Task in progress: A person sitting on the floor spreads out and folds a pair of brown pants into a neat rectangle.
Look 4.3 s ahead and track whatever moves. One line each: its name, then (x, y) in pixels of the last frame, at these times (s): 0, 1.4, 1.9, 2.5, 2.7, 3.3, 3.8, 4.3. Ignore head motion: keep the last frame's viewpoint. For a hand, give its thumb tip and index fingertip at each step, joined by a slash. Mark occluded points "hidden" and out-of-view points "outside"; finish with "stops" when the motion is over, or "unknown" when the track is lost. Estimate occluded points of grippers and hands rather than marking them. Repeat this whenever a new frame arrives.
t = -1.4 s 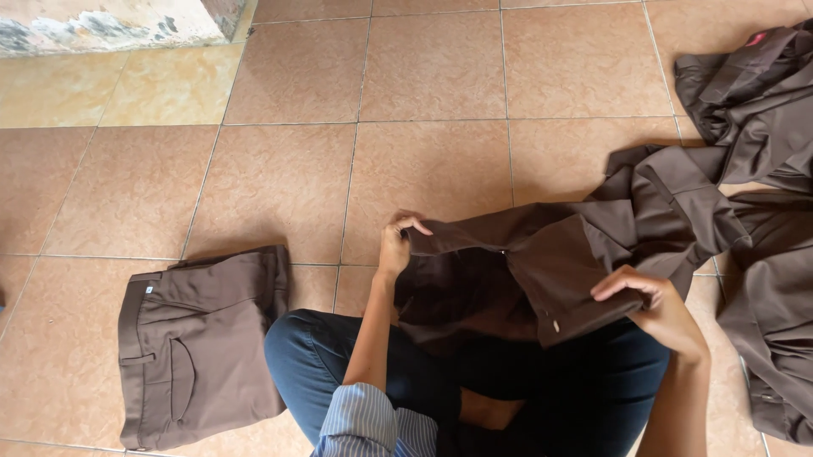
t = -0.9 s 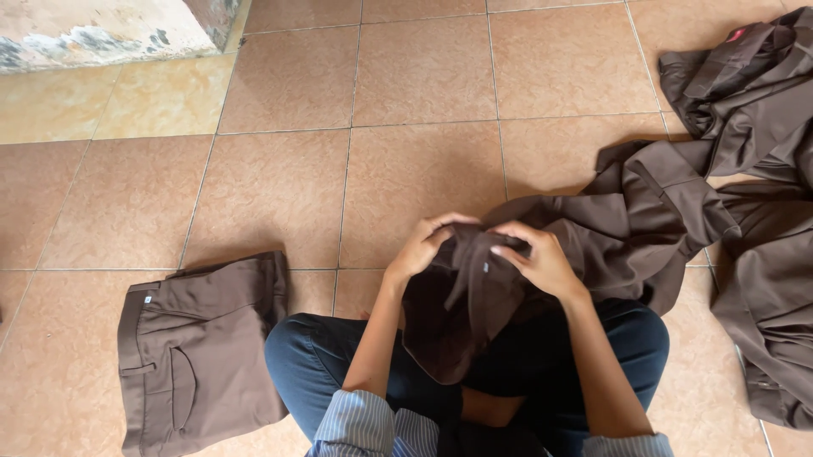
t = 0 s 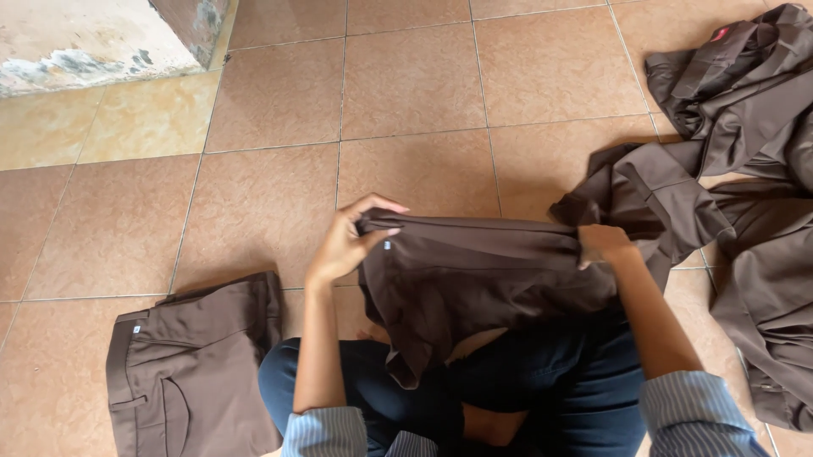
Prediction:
brown pants: (540, 264) (511, 223) (506, 213) (444, 242) (459, 227) (474, 279) (500, 214) (486, 239)
left hand: (399, 230)/(405, 206) (360, 299)/(373, 298) (313, 204)/(306, 230) (178, 201)/(179, 208) (182, 186)/(186, 197) (185, 259)/(183, 262) (215, 252)/(209, 256) (299, 286)/(314, 294)
right hand: (582, 268)/(583, 244) (573, 266)/(573, 274) (584, 247)/(586, 249) (695, 226)/(695, 216) (729, 198)/(745, 189) (758, 263)/(761, 248) (789, 244)/(781, 218) (683, 292)/(695, 306)

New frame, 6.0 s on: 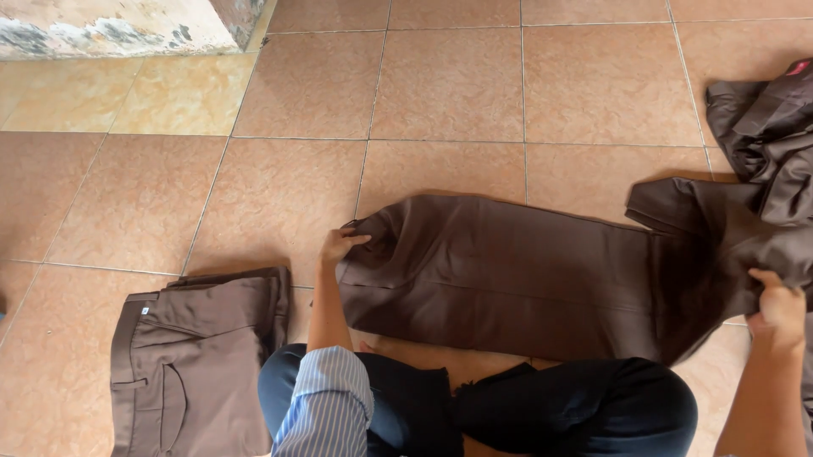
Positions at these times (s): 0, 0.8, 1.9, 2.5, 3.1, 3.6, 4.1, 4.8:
brown pants: (559, 279) (549, 265) (559, 277) (565, 278) (557, 281) (556, 272) (542, 270) (520, 260)
left hand: (365, 235)/(357, 232) (337, 271)/(320, 258) (385, 267)/(387, 272) (369, 258)/(377, 264) (392, 261)/(371, 246) (339, 245)/(332, 242) (436, 283)/(419, 308) (456, 285)/(439, 305)
right hand: (766, 271)/(760, 268) (704, 311)/(770, 336) (430, 258)/(433, 253) (387, 291)/(375, 263) (401, 286)/(389, 275) (492, 304)/(473, 281) (487, 318)/(476, 298) (550, 314)/(539, 290)

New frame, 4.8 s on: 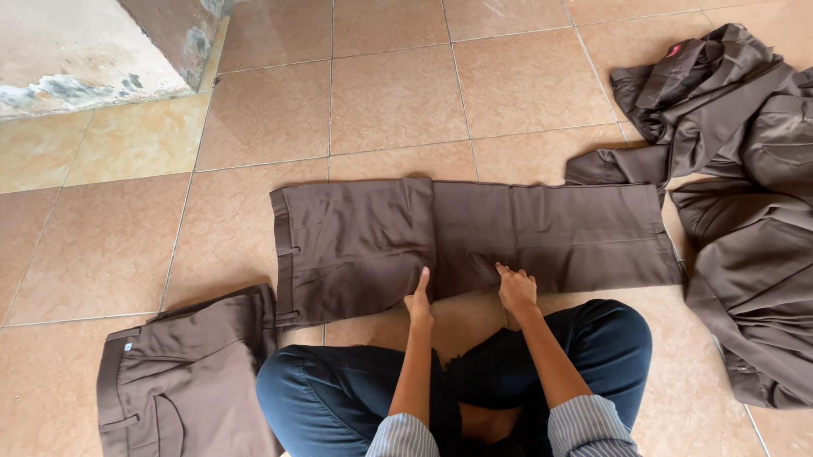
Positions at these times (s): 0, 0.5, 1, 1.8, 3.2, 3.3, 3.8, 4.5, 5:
brown pants: (476, 241) (480, 255) (469, 252) (459, 252) (481, 246) (480, 245) (473, 258) (470, 260) (465, 262)
left hand: (423, 264)/(410, 291) (362, 290)/(350, 324) (389, 259)/(370, 248) (456, 269)/(440, 243) (309, 264)/(310, 278) (294, 267)/(290, 284) (351, 264)/(324, 272) (485, 264)/(465, 241) (480, 262)/(463, 239)
right hand: (510, 283)/(497, 265) (553, 286)/(550, 272) (555, 251)/(571, 244) (571, 251)/(577, 246) (616, 260)/(624, 236) (616, 259)/(624, 236) (586, 243)/(586, 216) (628, 228)/(643, 212) (624, 204)/(623, 191)

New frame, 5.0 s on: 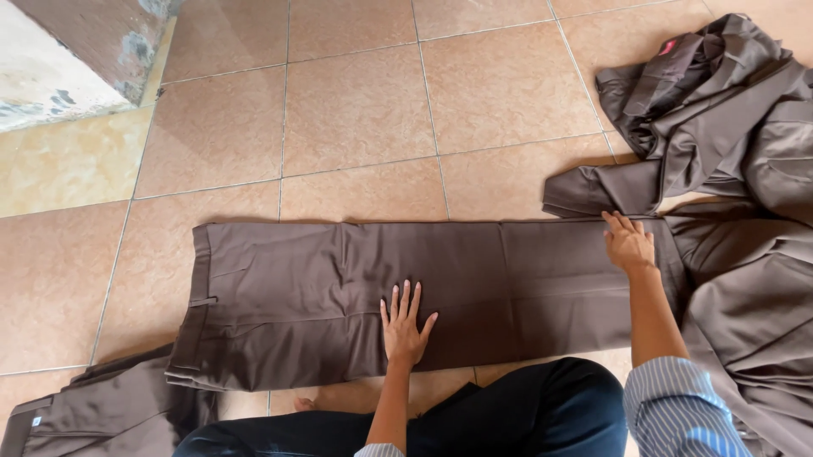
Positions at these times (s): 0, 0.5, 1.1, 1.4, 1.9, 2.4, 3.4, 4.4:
brown pants: (432, 298) (432, 294) (438, 291) (434, 286) (434, 285) (450, 288) (491, 286) (484, 295)
left hand: (437, 314)/(419, 285) (436, 311)/(413, 283) (436, 315)/(418, 286) (432, 317)/(412, 288) (417, 366)/(407, 329) (433, 351)/(430, 311) (310, 343)/(313, 349) (325, 317)/(328, 313)
right hand: (605, 232)/(605, 217) (614, 208)/(613, 207) (556, 260)/(570, 233) (555, 269)/(601, 259) (580, 267)/(597, 269) (460, 364)/(448, 306) (530, 326)/(531, 310) (352, 327)/(352, 316)

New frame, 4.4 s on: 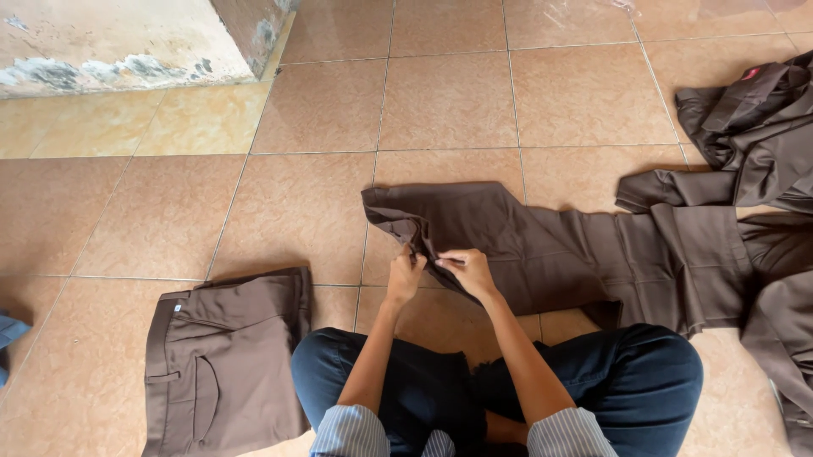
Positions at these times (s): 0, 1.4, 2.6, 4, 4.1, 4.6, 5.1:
brown pants: (553, 258) (524, 260) (506, 248) (505, 255) (505, 254) (516, 250) (515, 243)
left hand: (419, 249)/(417, 250) (327, 249)/(313, 260) (417, 263)/(388, 252) (474, 291)/(464, 260) (474, 291)/(464, 259) (489, 310)/(489, 268) (494, 278)/(496, 260)
right hand: (439, 261)/(439, 253) (437, 302)/(428, 291) (488, 315)/(481, 290) (716, 312)/(746, 321) (723, 312)/(746, 319) (650, 314)/(683, 282) (668, 307)/(657, 283)

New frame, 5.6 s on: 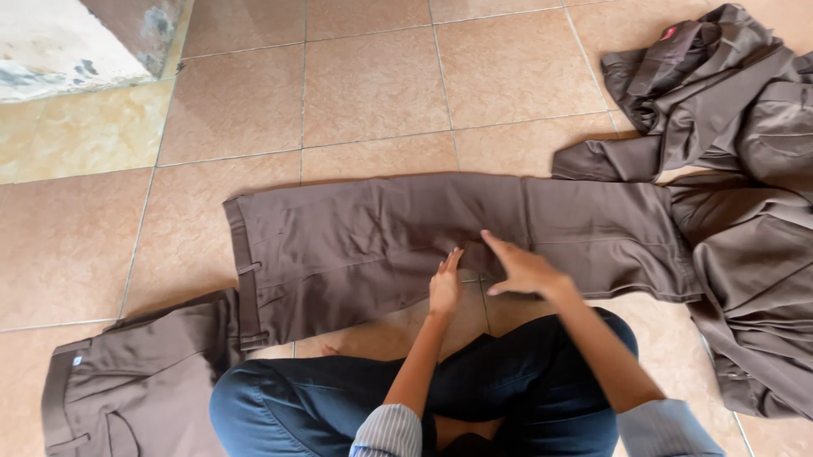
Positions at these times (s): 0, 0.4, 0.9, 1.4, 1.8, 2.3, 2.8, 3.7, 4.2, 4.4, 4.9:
brown pants: (464, 235) (475, 235) (501, 236) (489, 240) (489, 245) (489, 244) (455, 257) (431, 257) (434, 253) (448, 249) (472, 247)
left hand: (456, 278)/(462, 251) (418, 292)/(408, 262) (416, 300)/(425, 259) (382, 295)/(358, 247) (342, 277)/(300, 280) (323, 262)/(306, 264) (220, 279)/(206, 277) (347, 248)/(313, 228) (447, 284)/(421, 257) (446, 280)/(419, 252) (467, 280)/(440, 250)
right hand: (495, 291)/(492, 233) (509, 254)/(488, 238) (565, 246)/(546, 253) (500, 294)/(493, 290) (499, 298)/(496, 290) (499, 294)/(497, 289) (524, 250)/(565, 243) (543, 237)/(554, 243) (627, 255)/(654, 263) (687, 241)/(705, 238) (706, 210)/(716, 202)

